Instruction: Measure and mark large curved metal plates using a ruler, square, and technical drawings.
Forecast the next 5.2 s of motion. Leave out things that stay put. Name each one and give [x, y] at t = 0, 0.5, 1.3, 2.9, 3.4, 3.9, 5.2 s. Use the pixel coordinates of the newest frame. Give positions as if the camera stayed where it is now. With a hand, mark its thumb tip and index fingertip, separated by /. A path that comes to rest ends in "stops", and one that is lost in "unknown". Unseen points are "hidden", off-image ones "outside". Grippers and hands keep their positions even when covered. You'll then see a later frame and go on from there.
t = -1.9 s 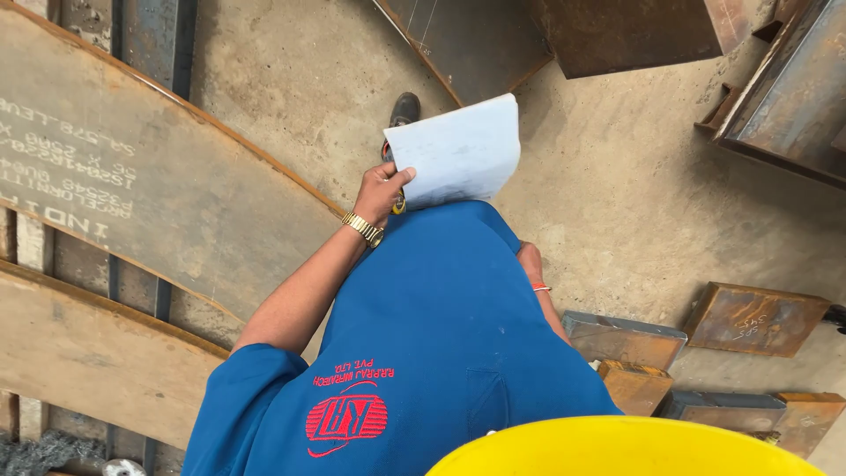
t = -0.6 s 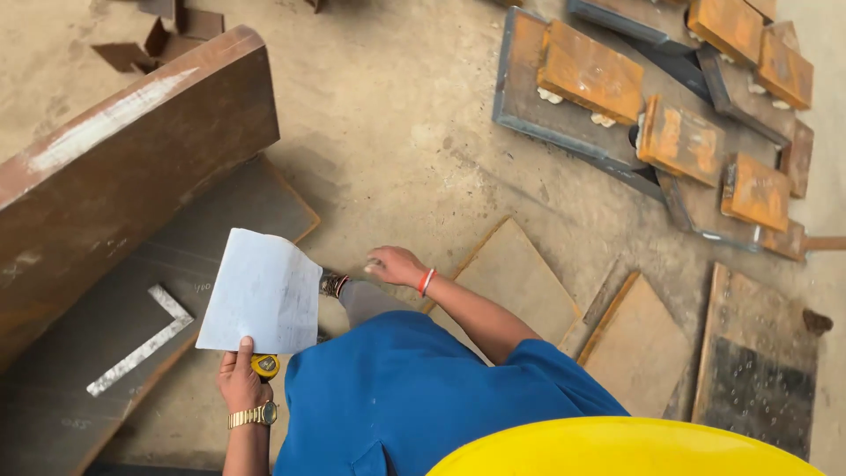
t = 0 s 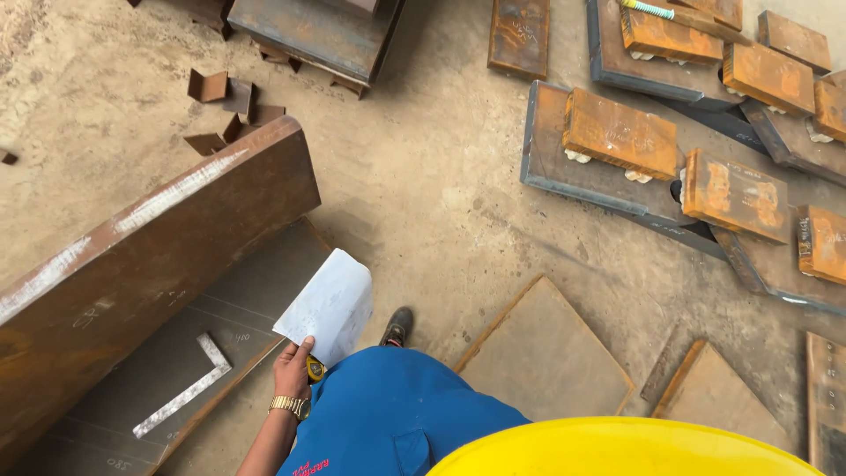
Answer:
folded paper technical drawings: [326, 307] [398, 225] [439, 96] hidden hidden [324, 94] [397, 278]
long steel ruler: hidden hidden hidden outside outside outside [352, 189]
yellow tape measure: [315, 369] [378, 280] hidden hidden hidden hidden [454, 259]
left hand: [306, 337]/[309, 334] [381, 249]/[382, 251] [419, 111]/[410, 126] unknown
right hand: [460, 398]/[460, 396] [491, 314]/[490, 311] [516, 183]/[518, 185] outside outside outside/[321, 0] [368, 137]/[369, 137]

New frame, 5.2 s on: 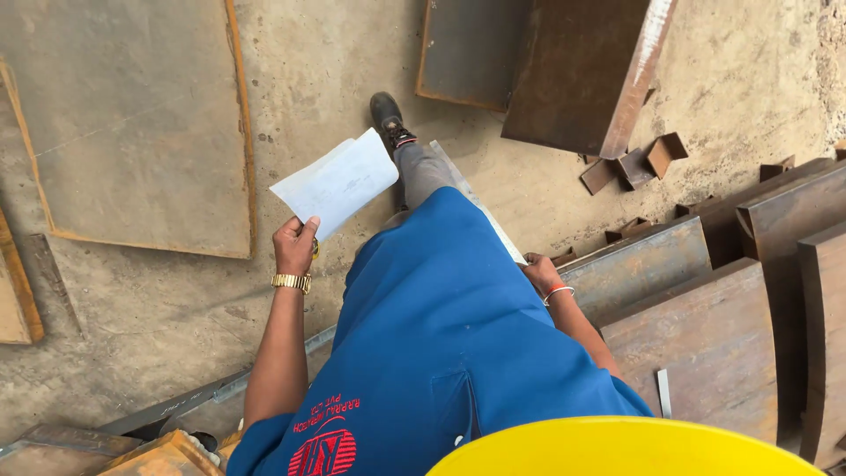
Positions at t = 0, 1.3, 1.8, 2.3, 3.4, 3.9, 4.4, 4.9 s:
folded paper technical drawings: [337, 184] [244, 54] [236, 10] outside outside outside outside outside
long steel ruler: [482, 212] outside outside outside [458, 29] outside outside outside
yellow tape measure: [315, 246] [192, 117] [172, 61] outside outside outside outside outside
left hand: [320, 219]/[319, 230] [203, 80]/[215, 91] [188, 28]/[204, 38] outside outside outside outside outside
right hand: [519, 262]/[520, 265] [381, 88]/[388, 98] [371, 81]/[375, 94] [417, 63]/[418, 86] [399, 82]/[383, 109] [384, 37]/[359, 57] [396, 48]/[374, 74] [403, 63]/[382, 88]

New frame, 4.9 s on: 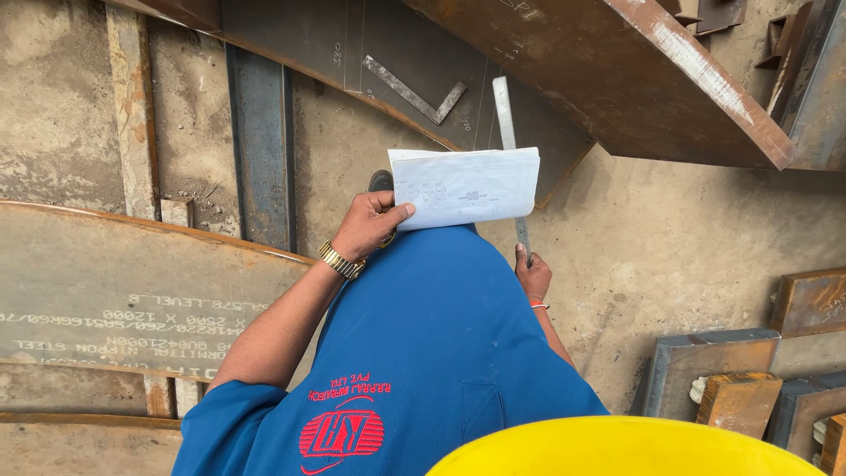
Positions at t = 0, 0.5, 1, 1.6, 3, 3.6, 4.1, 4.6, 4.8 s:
folded paper technical drawings: [464, 188] [465, 183] [468, 183] [470, 186] [419, 161] [497, 253] [497, 227] [479, 183] [471, 188]
long steel ruler: [508, 132] [504, 129] [499, 123] [501, 125] [515, 173] [492, 187] [496, 160] [488, 132] [489, 132]
yellow tape measure: [387, 239] [388, 238] [389, 238] [390, 239] hidden [446, 240] [474, 194] hidden hidden
left hand: [410, 207]/[413, 207] [413, 207]/[415, 211] [414, 207]/[416, 209] [416, 208]/[418, 210] [376, 172]/[372, 174] [461, 244]/[446, 239] [479, 206]/[472, 202] [462, 193]/[460, 191] [454, 206]/[455, 202]
right hand: [520, 243]/[524, 272] [518, 242]/[518, 270] [514, 243]/[518, 270] [513, 246]/[516, 272] [499, 264]/[498, 284] [480, 267]/[487, 265] [488, 208]/[495, 210] [478, 183]/[486, 183] [479, 184]/[489, 181]

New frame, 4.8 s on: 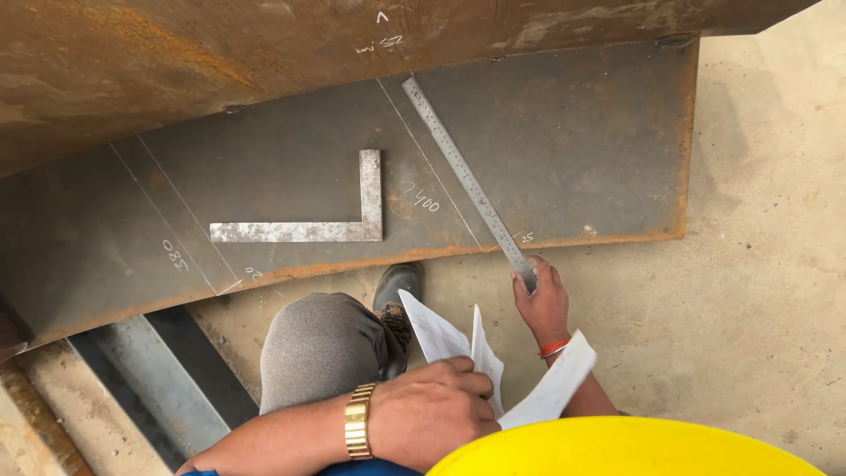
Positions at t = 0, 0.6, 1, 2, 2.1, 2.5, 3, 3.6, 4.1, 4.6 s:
folded paper technical drawings: [486, 364] [468, 354] [464, 353] [481, 380] [481, 380] [476, 382] [479, 379] stops
left hand: [470, 458]/[467, 438] [487, 467]/[484, 443] [487, 455]/[476, 437] [473, 468]/[472, 450] [474, 468]/[475, 449] [472, 471]/[470, 451] [472, 468]/[478, 447] [477, 469]/[476, 446] [472, 463]/[481, 443] [471, 463]/[483, 443]

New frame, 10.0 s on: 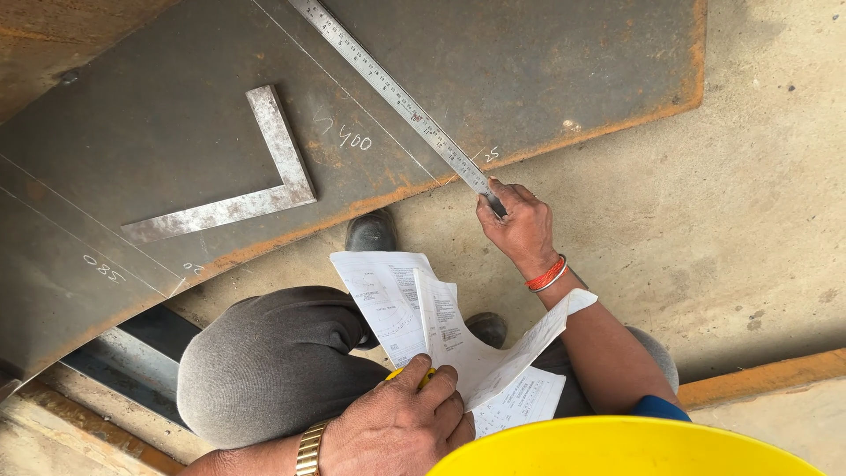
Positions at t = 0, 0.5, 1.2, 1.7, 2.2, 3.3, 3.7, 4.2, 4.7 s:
folded paper technical drawings: [446, 338] [445, 338] [498, 285] [488, 263] [503, 266] [530, 346] [459, 328] [493, 266] [496, 255]
long steel ruler: [398, 100] [397, 102] [412, 96] [398, 100] [421, 104] [432, 105] [418, 83] stops
yellow tape measure: [411, 377] [408, 378] [383, 327] [382, 308] [408, 331] [405, 395] [404, 422] [404, 425] [431, 421]
left hand: [453, 450]/[455, 416] [450, 447]/[453, 418] [416, 285]/[418, 275] [408, 260]/[413, 250] [431, 289]/[440, 273] [452, 426]/[471, 408] [417, 419]/[435, 397] [425, 424]/[440, 405] [431, 416]/[437, 384]
right hand: [482, 200]/[493, 179] [481, 200]/[493, 179] [437, 200]/[446, 178] [474, 271]/[483, 255] [469, 220]/[482, 204] [535, 166]/[542, 169] [632, 197]/[555, 214] [578, 204]/[547, 154] [582, 200]/[546, 162]

